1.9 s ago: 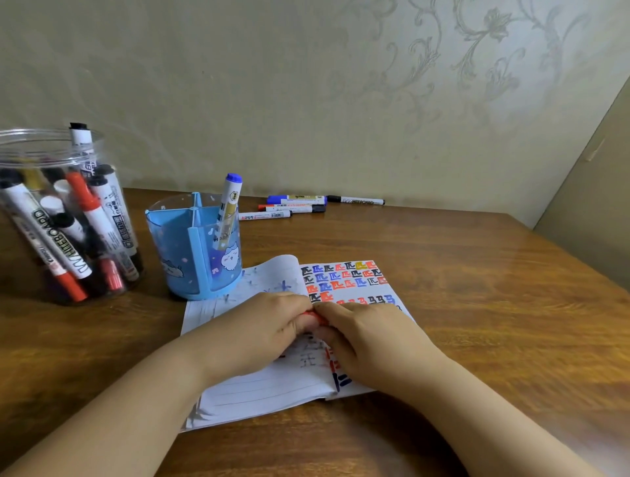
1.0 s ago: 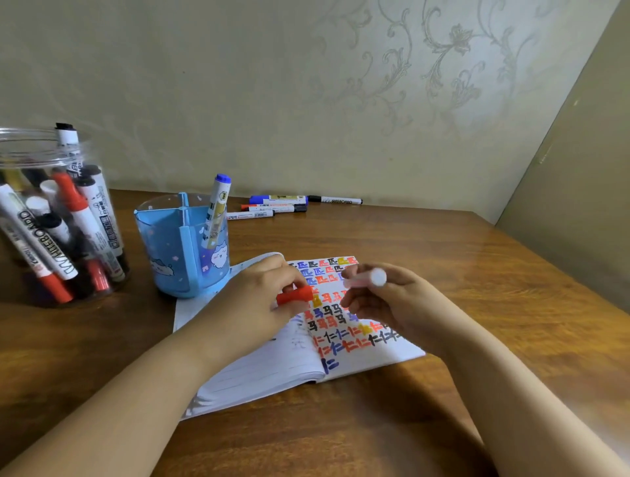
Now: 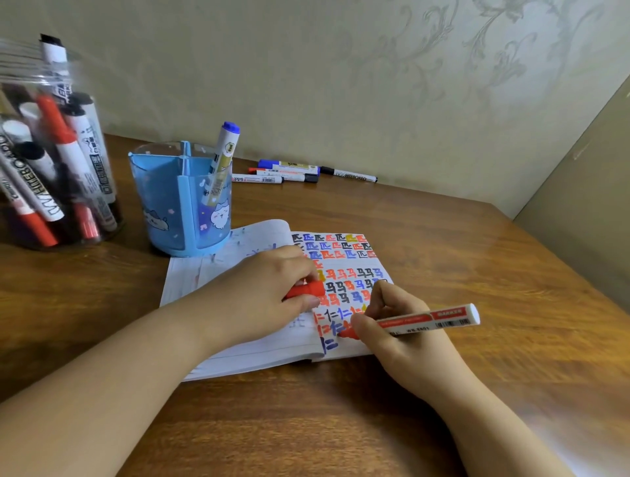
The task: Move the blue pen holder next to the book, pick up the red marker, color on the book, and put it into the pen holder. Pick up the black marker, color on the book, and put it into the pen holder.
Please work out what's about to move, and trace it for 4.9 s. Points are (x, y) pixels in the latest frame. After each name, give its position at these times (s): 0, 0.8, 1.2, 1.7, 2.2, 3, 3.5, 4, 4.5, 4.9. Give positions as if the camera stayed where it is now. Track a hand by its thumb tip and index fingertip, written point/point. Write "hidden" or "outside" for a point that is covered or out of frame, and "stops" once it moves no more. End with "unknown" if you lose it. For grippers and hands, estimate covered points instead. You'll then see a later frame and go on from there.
red marker with red-labelled white barrel: (411, 323) (416, 323) (419, 319) (393, 216) (377, 245) (351, 236) (295, 139) (210, 182) (220, 164) (220, 164)
blue pen holder: (183, 202) (183, 202) (183, 202) (183, 202) (183, 202) (183, 202) (181, 181) (187, 196) (184, 201) (184, 201)
left hand: (331, 295)/(332, 275) (329, 295)/(330, 276) (327, 294)/(329, 275) (294, 243)/(299, 223) (315, 257)/(322, 233) (308, 247)/(313, 237) (218, 177)/(200, 182) (198, 232)/(196, 219) (295, 201)/(298, 195) (297, 207)/(300, 195)
right hand: (350, 317)/(372, 329) (354, 316)/(376, 326) (358, 318)/(379, 327) (354, 194)/(355, 214) (350, 225)/(364, 245) (343, 219)/(346, 240) (329, 115)/(321, 124) (200, 120)/(195, 107) (322, 187)/(318, 187) (317, 183)/(308, 167)

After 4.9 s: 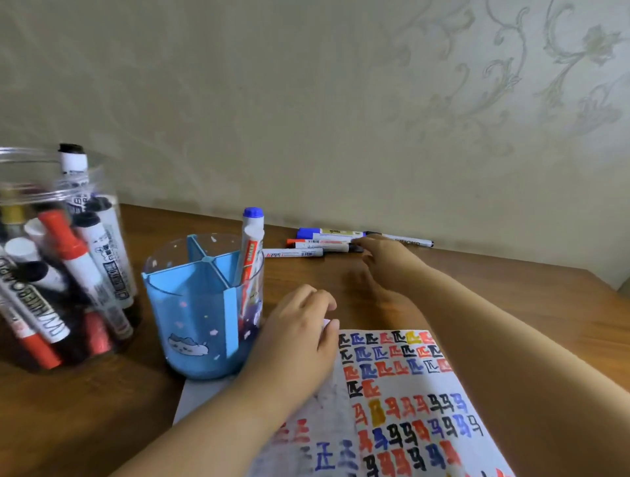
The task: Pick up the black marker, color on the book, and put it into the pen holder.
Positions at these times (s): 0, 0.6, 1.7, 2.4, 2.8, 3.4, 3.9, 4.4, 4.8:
black marker with speckled white barrel: (330, 247) (342, 239) (347, 404) (350, 437) (403, 432) outside outside outside outside
left hand: (343, 307)/(346, 288) (342, 309)/(344, 287) (347, 406)/(345, 410) (358, 441)/outside (349, 409)/(355, 434) (391, 469)/(401, 428) outside/(409, 467) outside/(403, 459) (376, 460)/(396, 433)
right hand: (363, 257)/(352, 238) (361, 251)/(358, 262) (350, 419)/(334, 394) (350, 471)/(341, 444) (382, 427)/(382, 345) outside outside outside outside

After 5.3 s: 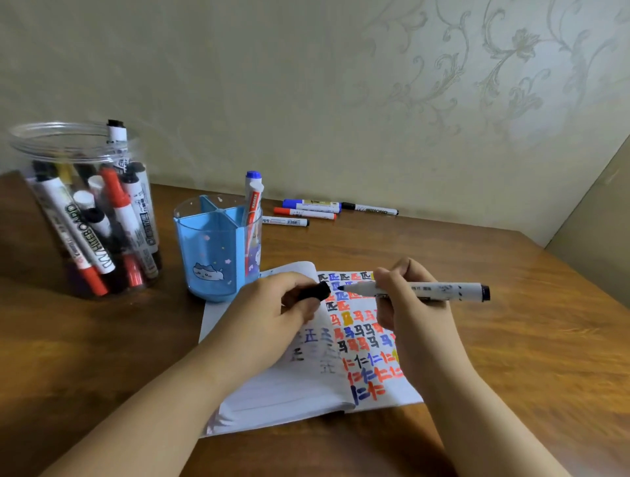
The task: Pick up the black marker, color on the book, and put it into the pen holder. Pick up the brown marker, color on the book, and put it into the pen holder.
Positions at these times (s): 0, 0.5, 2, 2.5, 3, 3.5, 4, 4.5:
black marker with speckled white barrel: (415, 290) (391, 300) hidden hidden hidden hidden hidden hidden
black whiteboard marker with bold lettering: (283, 221) (283, 221) (283, 221) (283, 221) (283, 221) (283, 221) (285, 221) (388, 296)
left hand: (320, 293)/(333, 278) (341, 316)/(351, 300) unknown
right hand: (371, 270)/(387, 289) (352, 287)/(380, 307) unknown

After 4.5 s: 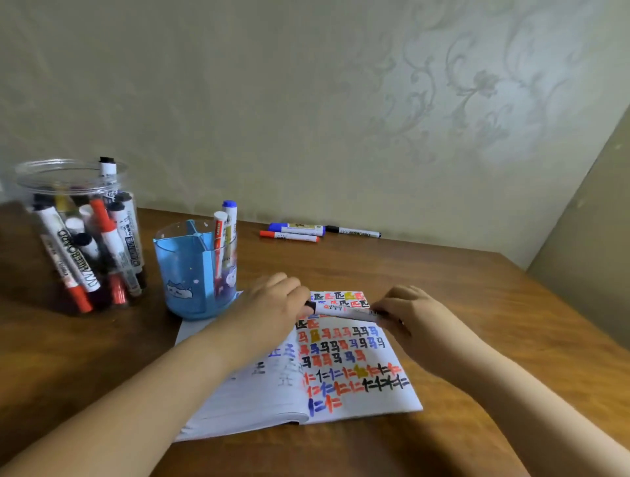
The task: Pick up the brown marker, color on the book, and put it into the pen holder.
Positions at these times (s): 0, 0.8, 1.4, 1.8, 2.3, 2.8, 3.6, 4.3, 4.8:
black whiteboard marker with bold lettering: (343, 312) (313, 348) (343, 343) (382, 394) (406, 369) (407, 380) (415, 374) (375, 282) (362, 302)
left hand: (311, 308)/(299, 310) (318, 346)/(315, 358) (312, 329)/(308, 343) (313, 336)/(316, 333) (325, 355)/(332, 346) (328, 356)/(336, 348) (319, 344)/(325, 336) (297, 311)/(310, 297) (301, 311)/(312, 298)
right hand: (370, 310)/(359, 296) (314, 365)/(316, 359) (338, 335)/(341, 307) (362, 345)/(342, 351) (363, 348)/(366, 372) (350, 373)/(374, 392) (361, 371)/(384, 390) (327, 272)/(335, 287) (332, 290)/(350, 306)

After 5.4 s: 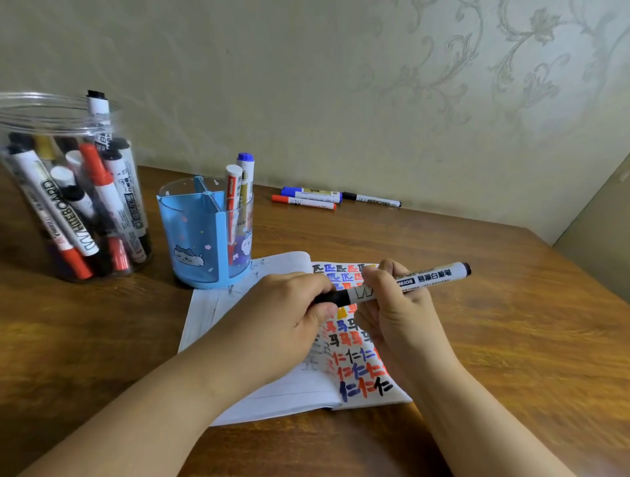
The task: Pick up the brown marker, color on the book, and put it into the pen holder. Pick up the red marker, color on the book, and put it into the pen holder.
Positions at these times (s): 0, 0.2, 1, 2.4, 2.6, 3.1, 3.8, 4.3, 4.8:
black whiteboard marker with bold lettering: (396, 285) (369, 264) (215, 207) (231, 205) stops
slim white marker with red cap and red end: (304, 202) (304, 202) hidden (303, 205) (331, 211) (356, 311) (337, 338) (335, 336) (405, 328)
left hand: (340, 296)/(346, 285) (314, 272)/(319, 261) (181, 274)/(182, 236) (310, 238)/(312, 220) (308, 243)/(308, 219) (353, 310)/(352, 311) (340, 335)/(338, 355) (338, 339)/(335, 355) (340, 326)/(342, 319)
right hand: (358, 267)/(386, 292) (393, 243)/(375, 261) (202, 177)/(219, 181) (301, 201)/(303, 203) (329, 210)/(330, 210) (352, 317)/(345, 298) (330, 352)/(323, 337) (337, 368)/(344, 363) (393, 324)/(395, 275)

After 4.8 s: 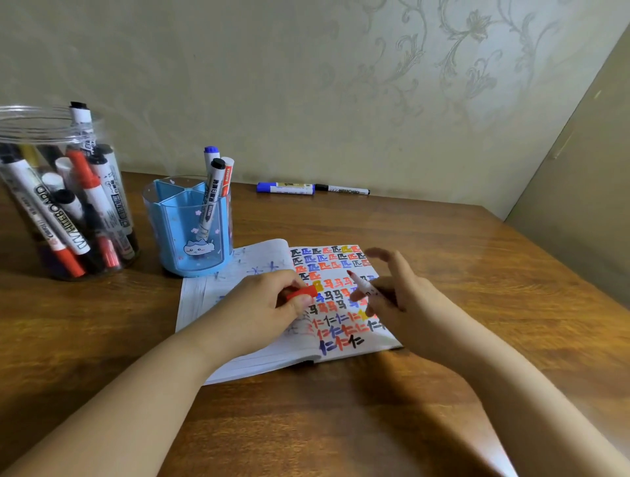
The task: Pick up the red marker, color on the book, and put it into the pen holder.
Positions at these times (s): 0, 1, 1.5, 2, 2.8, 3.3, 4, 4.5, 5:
slim white marker with red cap and red end: (367, 287) (429, 315) (424, 318) (430, 315) (371, 245) (360, 266) (330, 255) (219, 154) (198, 203)
left hand: (315, 293)/(318, 289) (336, 323)/(335, 308) (335, 325)/(335, 313) (332, 323)/(332, 313) (294, 263)/(300, 253) (309, 278)/(316, 262) (292, 268)/(296, 267) (166, 225)/(159, 200) (219, 250)/(222, 234)
right hand: (359, 288)/(358, 247) (373, 314)/(391, 328) (368, 316)/(389, 331) (379, 317)/(399, 331) (338, 227)/(339, 245) (333, 251)/(347, 269) (331, 238)/(332, 263) (234, 133)/(236, 143) (205, 162)/(210, 120)

